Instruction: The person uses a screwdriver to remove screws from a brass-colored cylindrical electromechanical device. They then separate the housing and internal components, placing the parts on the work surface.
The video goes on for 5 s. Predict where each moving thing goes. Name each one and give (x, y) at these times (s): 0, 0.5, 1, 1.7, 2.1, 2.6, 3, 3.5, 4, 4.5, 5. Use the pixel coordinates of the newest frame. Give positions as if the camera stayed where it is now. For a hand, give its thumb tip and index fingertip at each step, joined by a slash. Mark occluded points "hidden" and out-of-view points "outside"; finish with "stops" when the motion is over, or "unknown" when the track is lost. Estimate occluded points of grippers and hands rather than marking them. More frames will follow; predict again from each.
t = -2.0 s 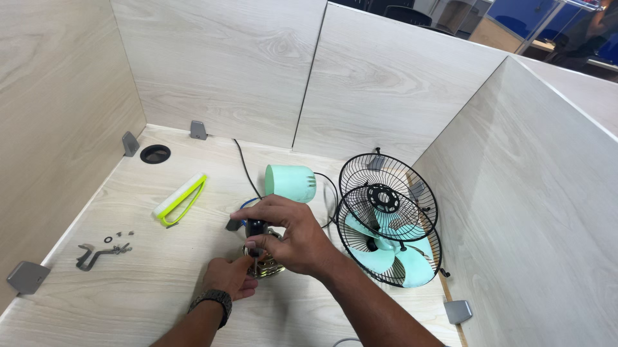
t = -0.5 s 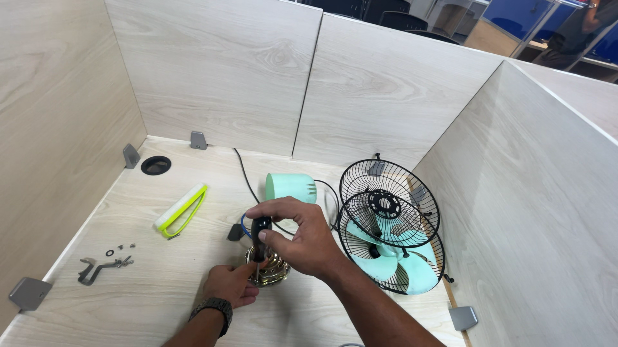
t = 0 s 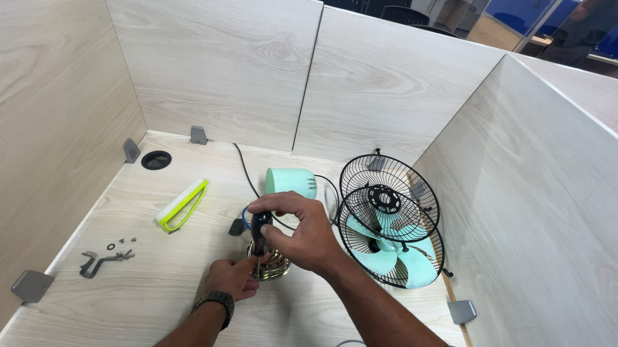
right hand: (265, 234)/(250, 210) (257, 233)/(255, 207) (251, 235)/(254, 217) (248, 235)/(243, 217) (247, 235)/(246, 214) (246, 233)/(249, 215) (247, 235)/(247, 212) (253, 225)/(258, 219) (262, 225)/(254, 216) (259, 226)/(249, 209) (254, 228)/(261, 219)

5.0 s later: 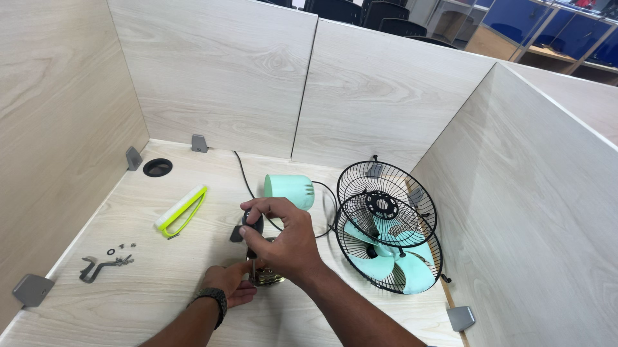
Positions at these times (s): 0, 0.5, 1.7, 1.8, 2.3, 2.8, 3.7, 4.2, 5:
right hand: (245, 233)/(252, 224) (258, 229)/(250, 220) (250, 232)/(242, 212) (248, 234)/(240, 212) (248, 235)/(245, 216) (249, 234)/(246, 219) (253, 230)/(244, 214) (258, 232)/(242, 215) (249, 235)/(238, 207)

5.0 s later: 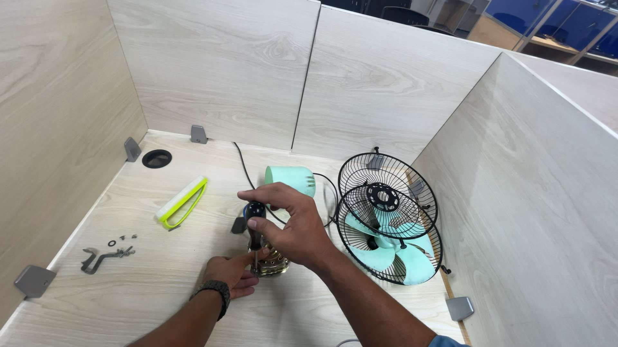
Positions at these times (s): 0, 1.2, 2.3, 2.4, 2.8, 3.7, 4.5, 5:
right hand: (253, 227)/(242, 198) (244, 225)/(246, 214) (253, 224)/(242, 204) (245, 229)/(243, 209) (247, 225)/(244, 205) (245, 224)/(245, 204) (244, 227)/(245, 201) (245, 223)/(245, 207)

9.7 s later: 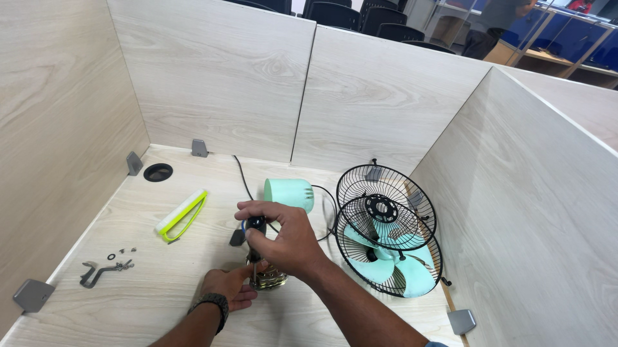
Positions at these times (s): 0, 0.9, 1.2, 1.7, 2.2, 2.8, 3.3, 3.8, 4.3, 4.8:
black-handled screwdriver: (255, 243) (251, 242) (249, 241) (248, 235) (265, 230) (293, 238) (305, 242) (306, 241) (306, 241) (295, 246)
long metal screw: hidden hidden hidden hidden (248, 280) hidden hidden (272, 302) (285, 300) (274, 307)
left hand: (264, 264)/(246, 281) (263, 264)/(248, 280) (263, 263)/(245, 281) (262, 263)/(250, 280) (254, 262)/(240, 278) (262, 304)/(252, 307) (258, 303)/(245, 285) (260, 306)/(255, 306) (285, 310)/(272, 299) (271, 309)/(265, 310)
right hand: (249, 234)/(238, 218) (247, 233)/(239, 219) (247, 234)/(239, 220) (241, 236)/(237, 198) (267, 221)/(270, 186) (295, 234)/(300, 201) (306, 239)/(310, 207) (306, 237)/(310, 205) (307, 239)/(310, 207) (294, 244)/(295, 211)

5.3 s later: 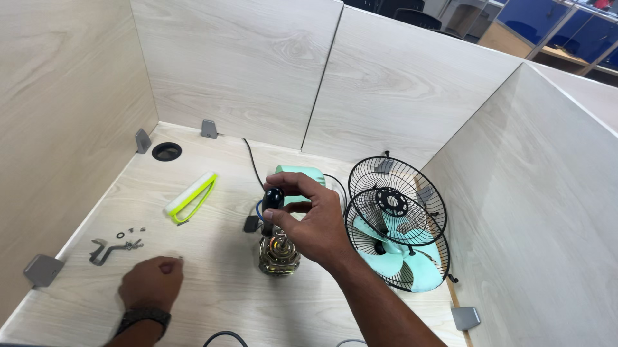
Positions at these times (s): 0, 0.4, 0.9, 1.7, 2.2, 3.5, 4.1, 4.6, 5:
black-handled screwdriver: (269, 216) (260, 194) (290, 196) (276, 215) (274, 215) (269, 221) (268, 229) (266, 233) (268, 227)
brass-colored fan motor: (278, 254) (278, 254) (276, 254) (282, 261) (282, 261) (281, 266) (280, 256) (281, 252) (274, 246)
long metal screw: (181, 259) (165, 254) (144, 247) stops
left hand: (180, 262)/(174, 266) (168, 245)/(164, 246) (264, 259)/(264, 239) (260, 252)/(261, 256) (261, 253)/(262, 259) (267, 248)/(269, 256) (265, 252)/(268, 260) (268, 247)/(271, 251) (261, 241)/(265, 246)
right hand: (267, 216)/(268, 183) (264, 185)/(267, 157) (296, 186)/(304, 162) (277, 212)/(283, 189) (275, 213)/(276, 188) (253, 222)/(260, 201) (255, 232)/(258, 212) (252, 231)/(261, 213) (250, 225)/(261, 212)

